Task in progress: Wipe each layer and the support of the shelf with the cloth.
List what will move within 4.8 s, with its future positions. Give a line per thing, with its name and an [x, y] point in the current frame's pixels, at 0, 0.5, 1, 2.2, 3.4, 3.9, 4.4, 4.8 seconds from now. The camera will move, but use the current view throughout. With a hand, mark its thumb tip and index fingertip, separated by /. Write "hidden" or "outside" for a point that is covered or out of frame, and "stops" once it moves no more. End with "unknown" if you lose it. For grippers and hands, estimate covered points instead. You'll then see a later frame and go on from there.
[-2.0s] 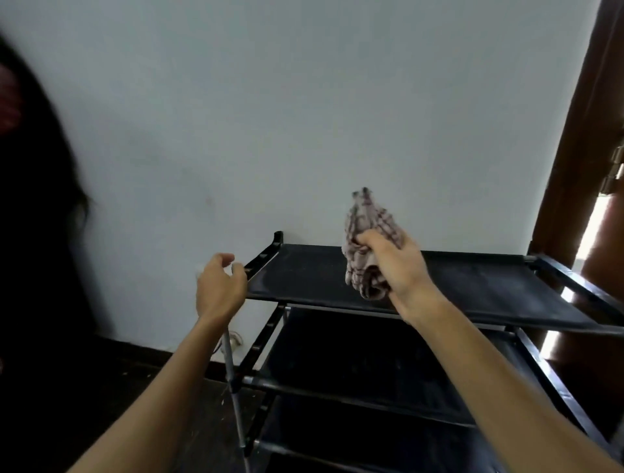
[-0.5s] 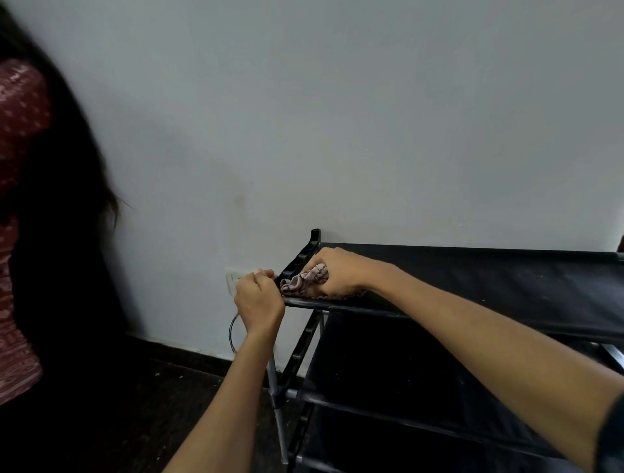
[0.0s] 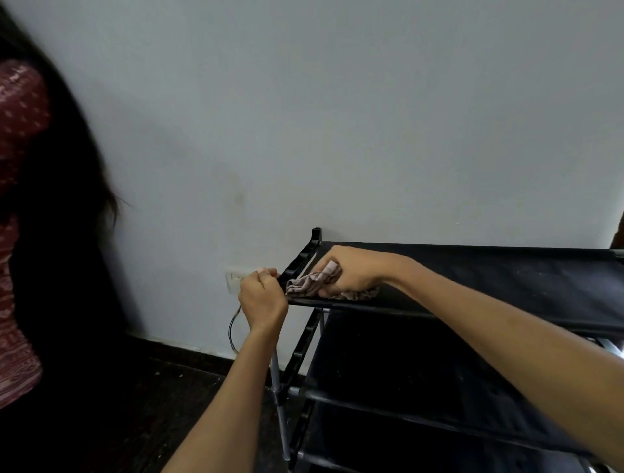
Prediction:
checkered cloth: [320, 281] [333, 270] [339, 269] [324, 253] [505, 296] [348, 283] [561, 298] [453, 282]
left hand: [257, 268]/[274, 268] [253, 267]/[270, 268] [285, 260]/[290, 262] [275, 272]/[287, 269] [279, 277]/[288, 274] [276, 274]/[288, 271] [313, 259]/[316, 254] [421, 278]/[404, 274]
right hand: [321, 295]/[303, 285] [349, 276]/[328, 272] [353, 270]/[330, 267] [337, 256]/[323, 251] [513, 316]/[500, 314] [372, 282]/[341, 280] [576, 315]/[551, 306] [463, 291]/[443, 281]

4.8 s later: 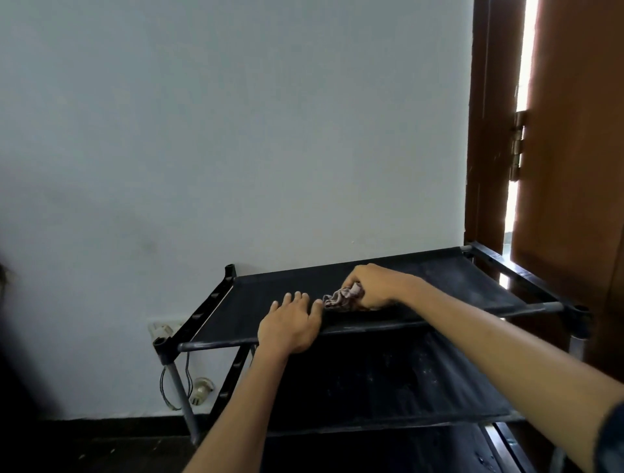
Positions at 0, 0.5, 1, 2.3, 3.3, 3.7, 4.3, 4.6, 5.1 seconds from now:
checkered cloth: [344, 297] [364, 307] [313, 279] [370, 284] [401, 265] [448, 297] [443, 265] [480, 296] [438, 262]
left hand: [316, 300]/[308, 297] [314, 305]/[304, 295] [316, 312]/[313, 300] [321, 312]/[315, 303] [406, 296]/[387, 280] [402, 299]/[386, 284] [404, 298]/[391, 282] [401, 296]/[389, 282] [398, 298]/[391, 282]
right hand: [352, 305]/[337, 298] [373, 321]/[352, 318] [323, 283]/[317, 270] [387, 293]/[369, 285] [416, 271]/[403, 259] [462, 310]/[440, 306] [453, 275]/[439, 261] [496, 311]/[477, 305] [456, 270]/[436, 255]

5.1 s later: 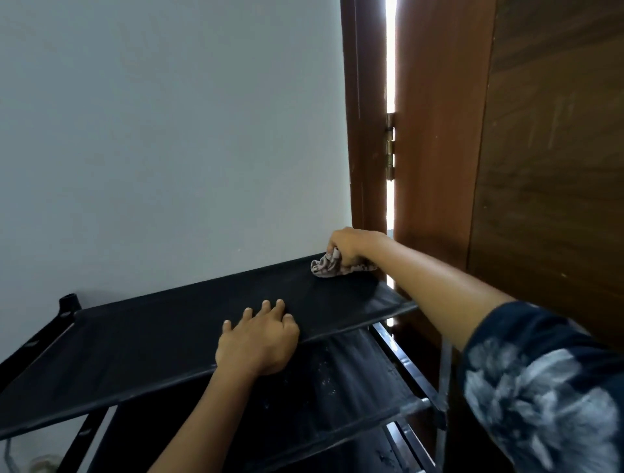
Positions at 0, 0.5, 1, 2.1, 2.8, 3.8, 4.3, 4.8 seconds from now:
checkered cloth: [330, 264] [353, 296] [332, 298] [236, 454] [85, 469] outside outside [111, 409]
left hand: [285, 312]/[280, 293] [289, 293]/[273, 275] [278, 283]/[261, 264] outside outside outside/[102, 441] outside/[85, 446] outside/[87, 436]
right hand: [346, 271]/[327, 257] [359, 311]/[353, 306] [352, 296]/[342, 305] [247, 464]/[232, 463] [106, 464]/[98, 465] outside outside [127, 406]/[123, 398]

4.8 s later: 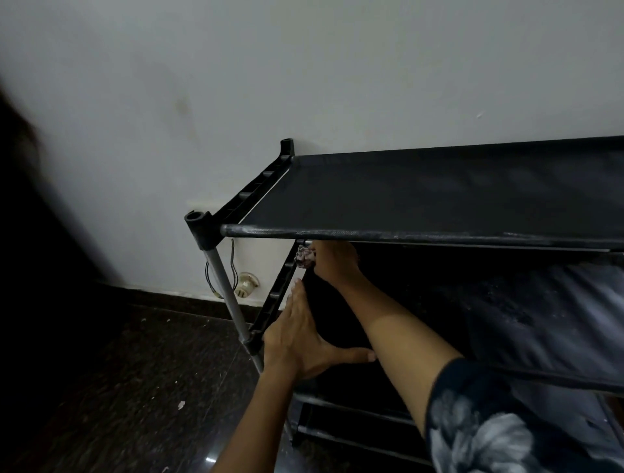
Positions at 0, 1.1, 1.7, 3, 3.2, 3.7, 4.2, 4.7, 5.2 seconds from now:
checkered cloth: [306, 255] [385, 329] [361, 279] [452, 334] [405, 295] [418, 335] [397, 271] [443, 271] [470, 341]
left hand: [370, 357]/[300, 268] [375, 359]/[293, 265] [375, 358]/[295, 266] [442, 378]/[356, 268] [441, 369]/[360, 272] [445, 374]/[360, 277] [445, 373]/[360, 280] [444, 374]/[366, 279] [449, 377]/[370, 279]
right hand: [320, 257]/[315, 250] [393, 339]/[394, 337] [381, 294]/[368, 288] [475, 342]/[450, 336] [423, 301]/[407, 291] [432, 350]/[416, 344] [411, 282]/[407, 276] [466, 281]/[453, 272] [500, 353]/[472, 341]

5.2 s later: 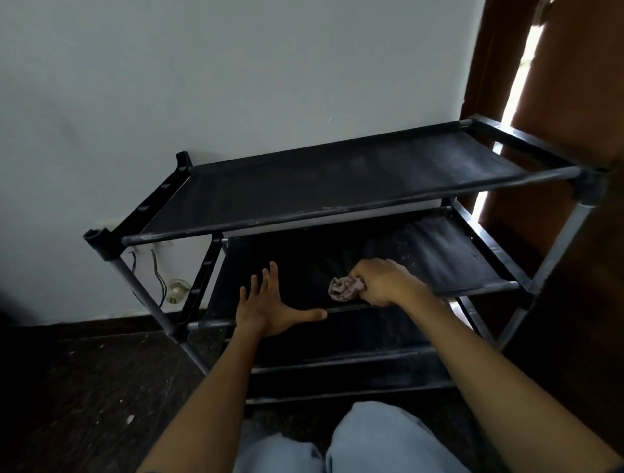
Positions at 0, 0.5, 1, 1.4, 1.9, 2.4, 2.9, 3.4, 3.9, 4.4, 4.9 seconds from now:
checkered cloth: [345, 288] [349, 270] [362, 277] [368, 225] [388, 279] [399, 221] [399, 257] [431, 231] [425, 219] [425, 266] [413, 282]
left hand: [327, 314]/[272, 259] [384, 315]/[340, 256] [383, 314]/[334, 258] [383, 312]/[333, 256] [398, 317]/[338, 255] [417, 304]/[367, 249] stops
right hand: [363, 291]/[347, 288] [364, 276]/[355, 275] [383, 278]/[371, 273] [383, 226]/[376, 217] [405, 284]/[392, 272] [415, 224]/[409, 211] [416, 259]/[405, 251] [441, 237]/[445, 228] [440, 223]/[439, 215] [442, 272]/[437, 265] [428, 284]/[413, 277]

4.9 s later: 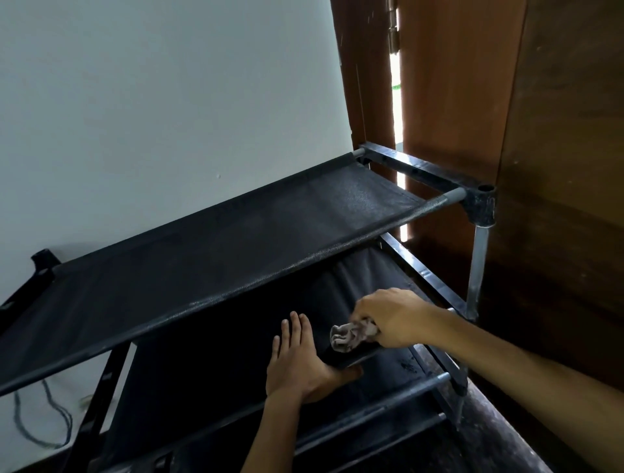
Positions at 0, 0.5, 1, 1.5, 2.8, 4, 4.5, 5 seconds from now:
checkered cloth: [352, 335] [323, 298] [350, 358] outside [192, 462] [183, 402] [286, 417] [205, 455]
left hand: [363, 366]/[299, 306] [359, 366]/[296, 308] [341, 429]/[253, 332] outside outside outside outside outside
right hand: [368, 334]/[352, 327] [339, 298]/[334, 291] [359, 380]/[353, 362] outside [201, 469]/[190, 469] [200, 396]/[198, 392] [294, 430]/[293, 438] [215, 460]/[207, 448]

